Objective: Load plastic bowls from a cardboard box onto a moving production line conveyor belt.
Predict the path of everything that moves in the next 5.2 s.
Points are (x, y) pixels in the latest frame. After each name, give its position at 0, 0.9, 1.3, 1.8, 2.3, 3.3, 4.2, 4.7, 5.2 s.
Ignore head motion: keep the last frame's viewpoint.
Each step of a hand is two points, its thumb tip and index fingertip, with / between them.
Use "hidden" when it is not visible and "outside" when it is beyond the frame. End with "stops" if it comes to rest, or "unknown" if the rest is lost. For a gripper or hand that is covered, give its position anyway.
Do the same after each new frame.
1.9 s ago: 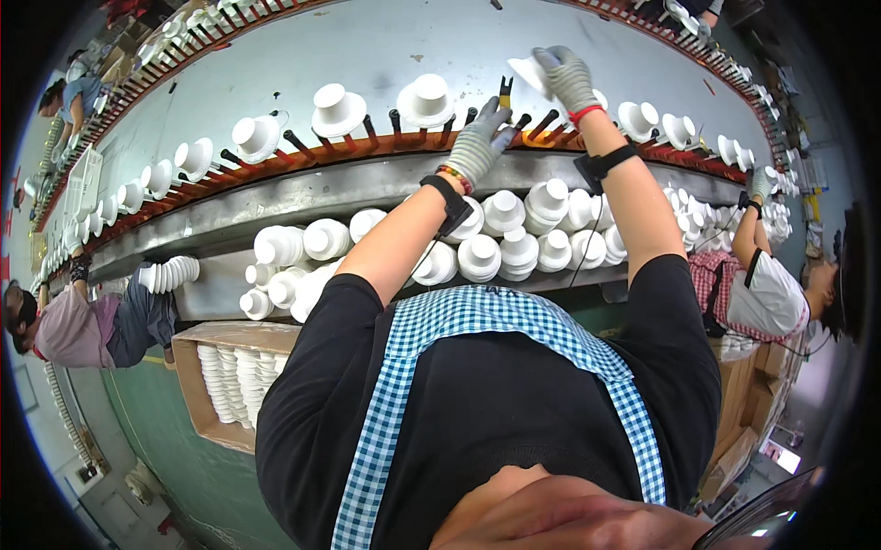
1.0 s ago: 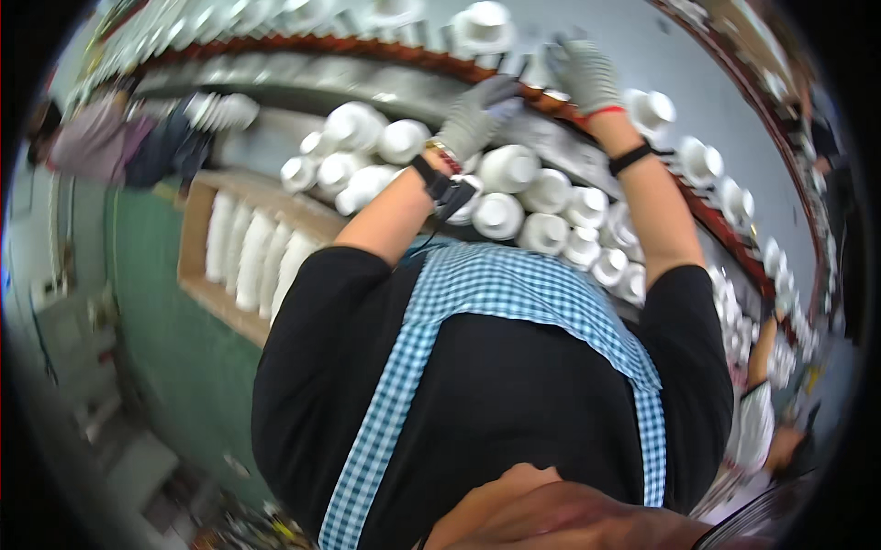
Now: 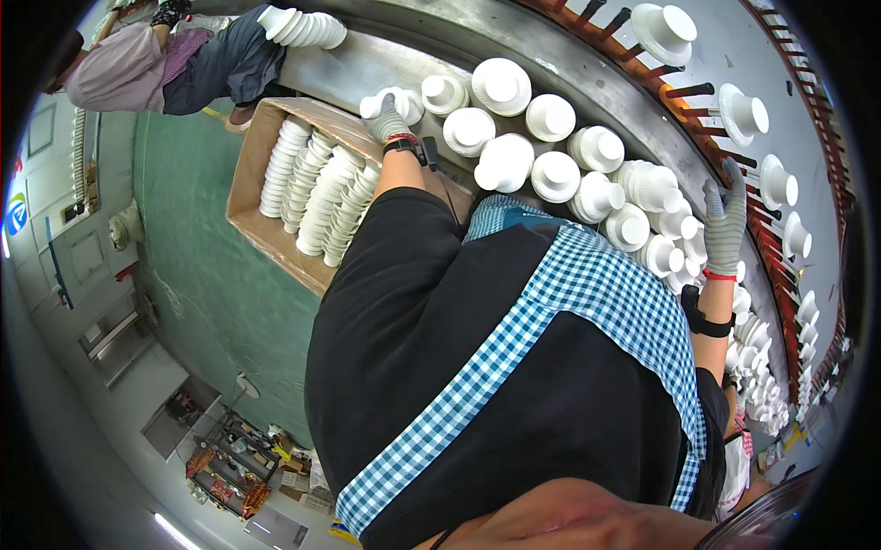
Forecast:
white plastic bowl: (385, 106) (766, 283) (801, 188) (754, 134) (708, 80) (678, 59) stops
white plastic bowl: hidden (786, 320) (820, 213) (784, 161) (750, 96) (751, 65) (802, 199) (771, 164) (742, 117)
left hand: (393, 97)/(376, 105) (754, 262)/(774, 238) (780, 224)/(783, 208) (766, 156)/(762, 146) (725, 103)/(724, 90) (621, 17)/outside (777, 225)/(777, 214) (765, 176)/(768, 157) (419, 64)/(408, 59)
right hand: (710, 183)/(728, 158) (804, 334)/(802, 299) (836, 211)/(834, 198) (800, 144)/(795, 136) (751, 78)/(754, 75) (789, 73)/(768, 55) (821, 191)/(817, 186) (783, 150)/(786, 142) (747, 102)/(754, 93)

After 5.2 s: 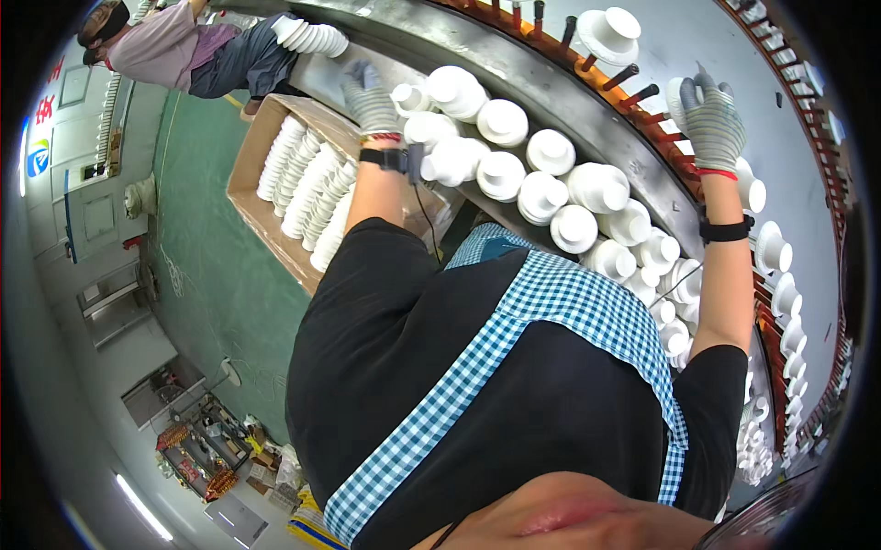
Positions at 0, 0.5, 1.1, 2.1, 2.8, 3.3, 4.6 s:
white plastic bowl: (684, 103) (651, 72) hidden hidden hidden hidden hidden
white plastic bowl: hidden (395, 108) (574, 166) (682, 339) (664, 309) (618, 275) (678, 307)
white plastic bowl: hidden hidden hidden hidden (439, 129) (429, 100) (574, 233)
left hand: (377, 70)/(371, 66) (401, 109)/(388, 99) (544, 164)/(551, 145) (676, 314)/(680, 303) (371, 99)/(364, 93) (436, 104)/(414, 90) (614, 257)/(625, 233)
right hand: (686, 85)/(698, 79) (648, 62)/(672, 41) (561, 200)/(579, 170) (705, 347)/(702, 331) (680, 315)/(683, 298) (650, 274)/(640, 260) (705, 309)/(695, 294)

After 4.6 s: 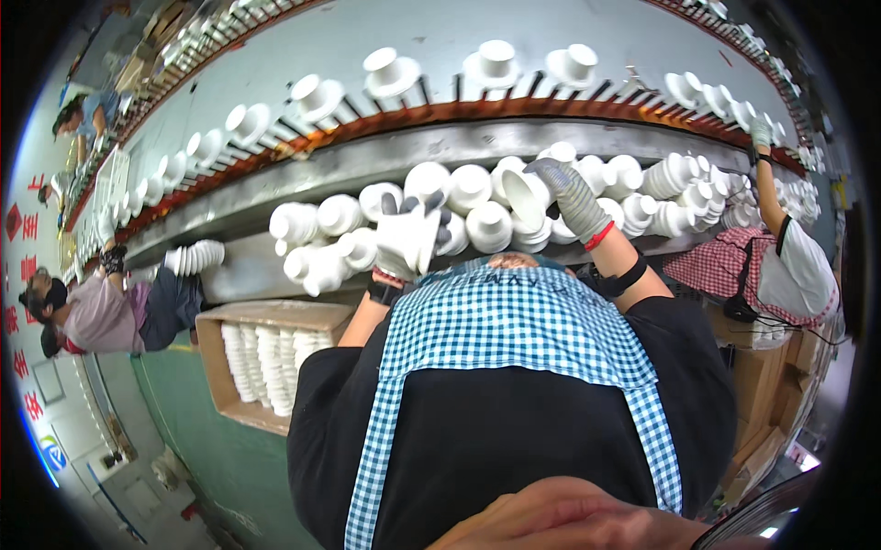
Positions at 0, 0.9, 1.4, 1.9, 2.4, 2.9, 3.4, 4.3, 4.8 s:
white plastic bowl: (523, 197) (577, 64) (524, 83) (466, 84) hidden hidden hidden hidden hidden
white plastic bowl: (417, 242) (556, 139) (535, 132) (476, 137) (463, 141) (571, 171) (559, 119) (594, 175) (583, 174)
white plastic bowl: (399, 241) (558, 140) (533, 138) (470, 146) (469, 128) (597, 174) (580, 115) (617, 175) (604, 172)
left hand: (438, 225)/(433, 202) (581, 108)/(579, 99) (535, 94)/(528, 88) (450, 99)/(452, 94) (442, 100)/(474, 106) (582, 154)/(585, 154) (545, 110)/(540, 93) (516, 456)/(550, 360) (478, 412)/(588, 331)
right hand: (542, 170)/(525, 174) (563, 40)/(564, 37) (519, 67)/(523, 60) (458, 70)/(462, 60) (462, 143)/(480, 101) (589, 168)/(602, 149) (601, 121)/(566, 85) (651, 167)/(600, 143) (633, 163)/(592, 146)

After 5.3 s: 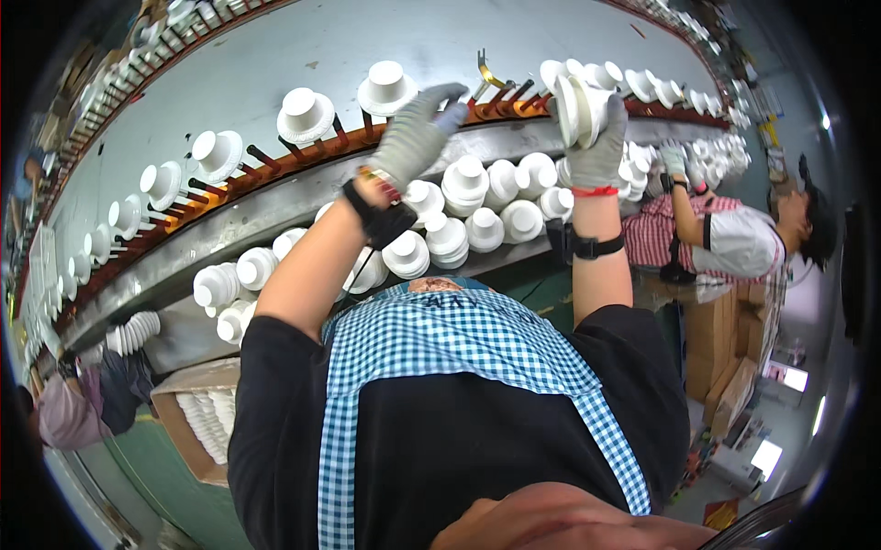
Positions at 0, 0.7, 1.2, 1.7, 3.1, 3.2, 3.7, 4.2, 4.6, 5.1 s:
white plastic bowl: (567, 110) (426, 78) (351, 106) (301, 122) (237, 144) (237, 144) hidden hidden hidden hidden
white plastic bowl: (586, 107) (428, 63) (357, 87) (299, 96) (432, 220) (419, 222) (375, 250) (420, 228) (437, 66) (345, 99)
white plastic bowl: hidden hidden hidden hidden (203, 316) (196, 322) (199, 303) (170, 309) (322, 223) (347, 178)
left hand: (464, 110)/(461, 84) (421, 97)/(417, 92) (356, 132)/(352, 118) (282, 132)/(298, 130) (202, 315)/(205, 313) (192, 322)/(197, 316) (187, 316)/(182, 307) (155, 283)/(159, 273) (329, 163)/(333, 144) (341, 135)/(342, 128)
right hand: (617, 97)/(583, 81) (416, 42)/(409, 51) (335, 99)/(351, 75) (283, 69)/(294, 74) (432, 195)/(430, 193) (418, 192)/(416, 190) (367, 221)/(372, 209) (421, 197)/(425, 192) (436, 38)/(445, 37) (323, 75)/(333, 76)

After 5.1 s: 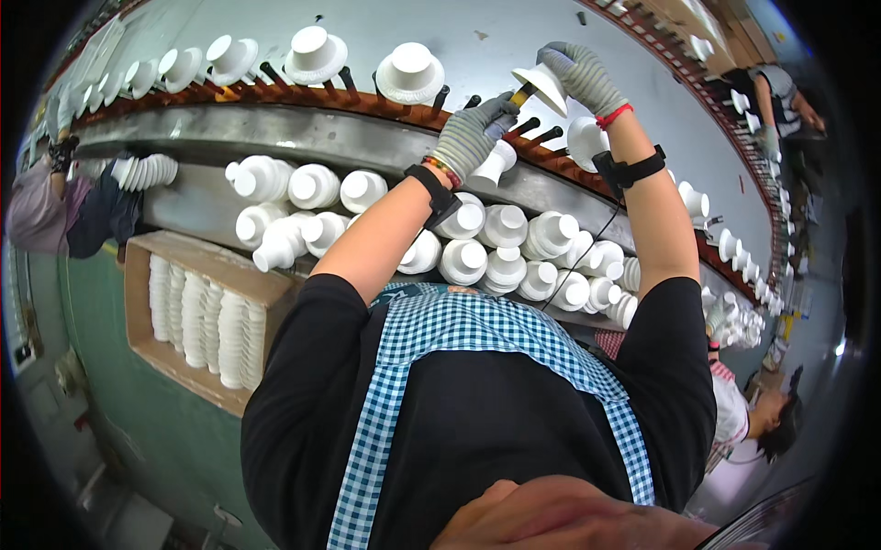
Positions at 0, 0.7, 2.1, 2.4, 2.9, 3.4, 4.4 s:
white plastic bowl: (541, 88) (435, 73) hidden hidden hidden hidden hidden
white plastic bowl: (491, 162) (321, 159) (204, 184) (272, 273) (690, 132) (540, 112) hidden
white plastic bowl: hidden hidden (208, 215) (277, 331) (537, 224) (523, 183) (625, 376)
left hand: (515, 120)/(516, 110) (320, 118)/(305, 89) (188, 205)/(196, 182) (240, 245)/(291, 215) (590, 164)/(593, 137) (533, 131)/(538, 112) (628, 357)/(623, 355)
right hand: (542, 53)/(541, 54) (430, 49)/(445, 47) (225, 202)/(213, 169) (315, 302)/(334, 233) (725, 110)/(715, 99) (526, 88)/(538, 68) (625, 384)/(656, 352)

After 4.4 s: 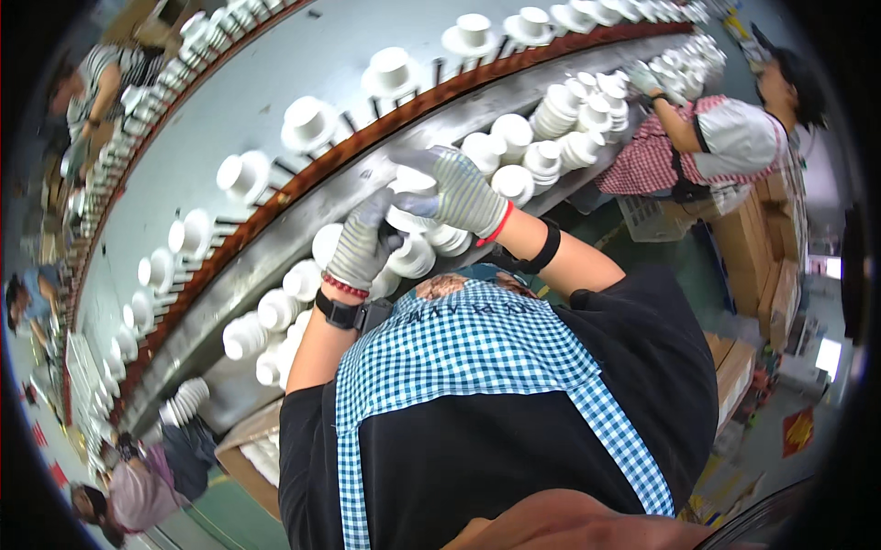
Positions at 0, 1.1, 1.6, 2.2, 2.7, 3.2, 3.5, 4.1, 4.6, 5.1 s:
white plastic bowl: (410, 199) (510, 168) (600, 252) (599, 251) (544, 223) (587, 216) (561, 214) (584, 224) (592, 117) (546, 94)
left hand: (381, 192)/(401, 194) (403, 314)/(396, 323) (411, 325)/(401, 334) (398, 366)/(392, 377) (422, 389)/(420, 403) (436, 337)/(435, 356) (499, 237)/(488, 252) (494, 311)/(502, 318) (571, 122)/(561, 134) (517, 351)/(521, 364)
right hand: (402, 202)/(401, 167) (507, 153)/(499, 149) (598, 239)/(599, 245) (593, 234)/(599, 241) (535, 212)/(537, 212) (582, 203)/(586, 210) (562, 198)/(559, 204) (579, 211)/(580, 212) (589, 108)/(589, 109) (541, 80)/(535, 83)

